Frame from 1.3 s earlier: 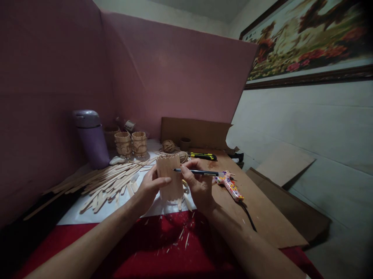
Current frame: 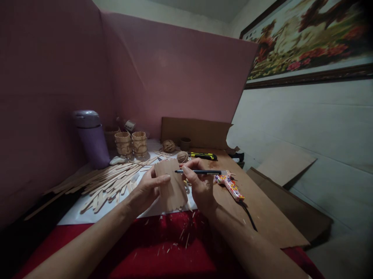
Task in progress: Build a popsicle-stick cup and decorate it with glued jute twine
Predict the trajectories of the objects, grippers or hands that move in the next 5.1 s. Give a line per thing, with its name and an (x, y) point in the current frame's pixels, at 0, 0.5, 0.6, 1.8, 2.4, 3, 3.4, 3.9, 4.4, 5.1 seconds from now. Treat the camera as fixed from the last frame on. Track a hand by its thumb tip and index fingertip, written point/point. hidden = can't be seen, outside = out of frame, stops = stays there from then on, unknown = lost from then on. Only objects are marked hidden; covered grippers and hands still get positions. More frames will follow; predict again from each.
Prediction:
popsicle-stick cup: (171, 184) (170, 177) stops

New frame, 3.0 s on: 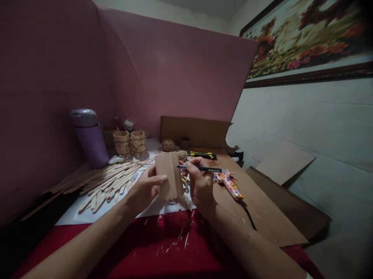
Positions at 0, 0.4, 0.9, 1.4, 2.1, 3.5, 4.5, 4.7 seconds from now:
left hand: (168, 177)/(170, 158) (174, 177)/(171, 161) (173, 178)/(174, 164) (173, 179)/(174, 163) (169, 177)/(172, 159) (174, 179)/(174, 168) (173, 179)/(175, 168) (172, 179)/(177, 168)

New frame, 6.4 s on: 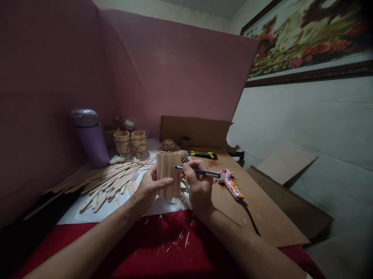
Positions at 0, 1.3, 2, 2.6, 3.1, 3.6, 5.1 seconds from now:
popsicle-stick cup: (168, 174) (168, 179) (168, 180) (168, 180) (168, 180) (168, 180) (153, 167)
black pen: (198, 172) (201, 171) (197, 174) (197, 175) (197, 174) (206, 170) (214, 157)
left hand: (174, 179)/(174, 165) (173, 175)/(175, 169) (173, 175)/(175, 168) (174, 175)/(175, 168) (173, 175)/(176, 168) (164, 172)/(173, 168) (156, 165)/(146, 158)
right hand: (184, 164)/(185, 170) (187, 164)/(188, 170) (183, 167)/(184, 173) (182, 167)/(184, 173) (182, 167)/(183, 173) (192, 162)/(193, 168) (206, 149)/(206, 149)

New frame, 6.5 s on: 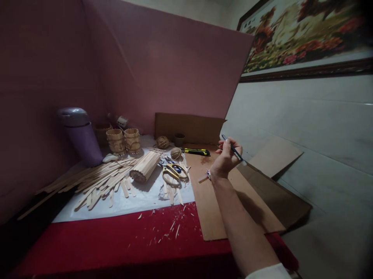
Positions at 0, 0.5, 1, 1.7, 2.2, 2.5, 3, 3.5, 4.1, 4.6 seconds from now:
popsicle-stick cup: (145, 167) (145, 167) (145, 167) (147, 161) (150, 162) (152, 162) (144, 167) stops
black pen: (234, 150) (227, 151) (222, 151) (219, 151) (218, 150) (216, 151) (214, 152) (212, 154) (180, 178) (181, 181)
right hand: (230, 140)/(229, 140) (222, 142)/(222, 142) (217, 143)/(216, 143) (215, 143)/(213, 142) (214, 143)/(212, 143) (212, 144)/(210, 143) (208, 145)/(208, 145) (205, 145)/(205, 145) (170, 174)/(168, 170) (169, 175)/(167, 173)

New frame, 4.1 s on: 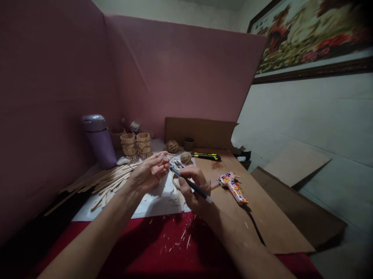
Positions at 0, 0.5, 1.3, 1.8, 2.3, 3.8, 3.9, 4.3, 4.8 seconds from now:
popsicle-stick cup: (155, 171) (155, 171) (155, 171) (155, 171) (155, 171) (122, 143) (123, 144) (137, 147) (148, 152)
cut length of jute twine: hidden hidden hidden hidden hidden hidden hidden (149, 164) (165, 213)
left hand: (166, 156)/(166, 153) (170, 164)/(170, 160) (172, 166)/(171, 161) (176, 170)/(171, 171) unknown
right hand: (181, 179)/(179, 175) (180, 181)/(179, 179) (179, 180)/(177, 178) (183, 176)/(181, 177) (188, 166)/(186, 165) unknown

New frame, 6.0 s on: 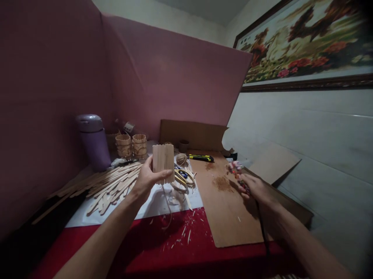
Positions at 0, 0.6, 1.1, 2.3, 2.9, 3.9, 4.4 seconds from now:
popsicle-stick cup: (163, 163) (171, 169) (173, 169) (172, 169) (172, 168) stops
colorful patterned glue gun: (238, 175) (209, 171) (202, 169) (201, 168) (203, 166) (205, 165) (206, 165)
left hand: (173, 170)/(165, 156) (178, 177)/(173, 161) (178, 176)/(176, 161) (177, 176)/(176, 161) (175, 174)/(175, 161) (173, 172)/(173, 160) (171, 172)/(174, 159)
right hand: (237, 172)/(238, 181) (205, 180)/(214, 196) (198, 178)/(206, 193) (196, 176)/(204, 192) (197, 175)/(200, 188) (200, 173)/(205, 191) (200, 173)/(201, 187)

